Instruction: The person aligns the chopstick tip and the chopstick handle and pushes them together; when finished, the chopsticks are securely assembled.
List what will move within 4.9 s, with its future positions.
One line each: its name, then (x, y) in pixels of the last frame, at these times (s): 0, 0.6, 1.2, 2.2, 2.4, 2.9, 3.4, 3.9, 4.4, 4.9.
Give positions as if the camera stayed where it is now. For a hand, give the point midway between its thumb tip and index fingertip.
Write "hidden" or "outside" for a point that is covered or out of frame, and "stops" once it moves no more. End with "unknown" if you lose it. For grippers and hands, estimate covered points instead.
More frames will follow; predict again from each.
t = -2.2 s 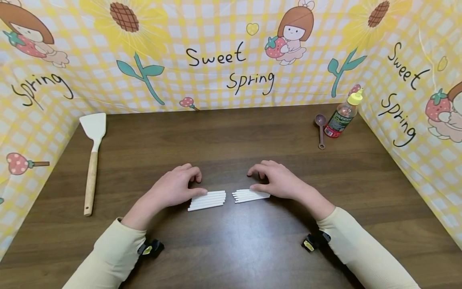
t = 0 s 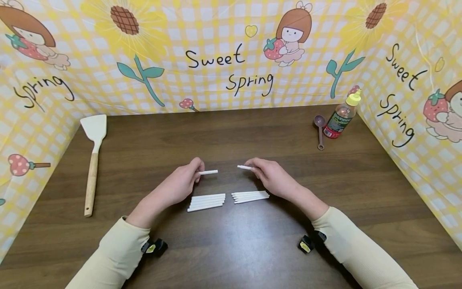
white chopstick handle: (203, 173) (202, 177) (205, 179) (210, 182) (212, 182) stops
white chopstick tip: (250, 169) (249, 174) (247, 178) (244, 181) (243, 182) (242, 183) stops
left hand: (195, 173) (202, 177) (207, 180) (211, 182) (213, 183) stops
right hand: (241, 169) (237, 175) (234, 178) (231, 182) (230, 183) (229, 184) stops

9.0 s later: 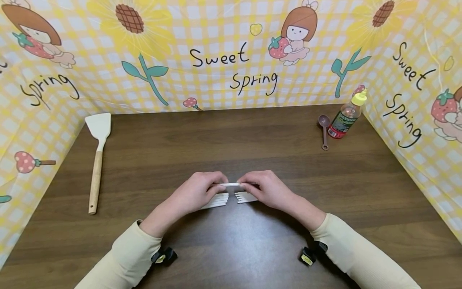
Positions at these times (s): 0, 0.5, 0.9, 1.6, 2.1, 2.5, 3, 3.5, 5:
white chopstick handle: (217, 185) (216, 181) (215, 179) (212, 171) (202, 167) (193, 164) (184, 161) (178, 163) (175, 167)
white chopstick tip: (245, 185) (244, 181) (244, 179) (242, 167) (231, 161) (221, 157) (212, 155) (206, 154) (202, 154)
left hand: (219, 187) (215, 182) (214, 179) (204, 172) (195, 168) (186, 164) (178, 161) (173, 163) (201, 183)
right hand: (232, 186) (233, 182) (234, 180) (242, 165) (241, 170) (240, 173) (239, 174) (238, 175) (239, 183)

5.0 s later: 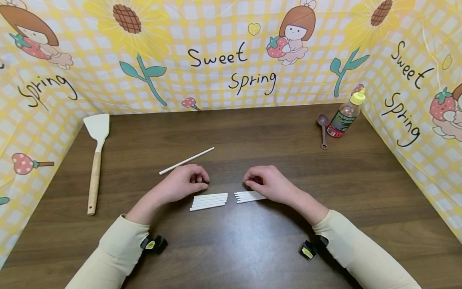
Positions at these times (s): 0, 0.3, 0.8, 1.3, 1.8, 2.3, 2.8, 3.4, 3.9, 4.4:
white chopstick handle: (211, 195) (211, 195) (211, 195) (210, 193) (209, 188) (208, 188) (208, 177) (206, 173) (207, 176) (208, 177)
white chopstick tip: (250, 192) (250, 192) (250, 192) (248, 190) (249, 188) (249, 188) (248, 180) stops
left hand: (200, 184) (203, 189) (204, 190) (203, 189) (202, 188) (200, 187) (201, 178) (205, 172) (206, 176) (207, 177)

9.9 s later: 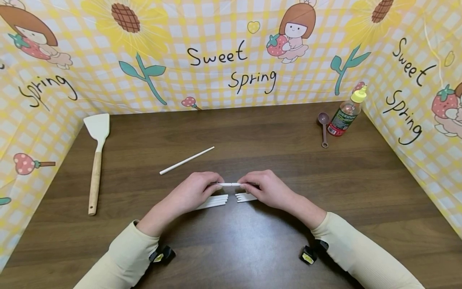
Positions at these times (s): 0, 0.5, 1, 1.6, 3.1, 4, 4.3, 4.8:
white chopstick handle: (215, 185) (215, 185) (215, 185) (215, 186) (216, 185) (210, 177) (203, 172) (193, 169)
white chopstick tip: (244, 185) (244, 185) (244, 185) hidden (245, 184) (239, 171) (230, 164) (220, 159)

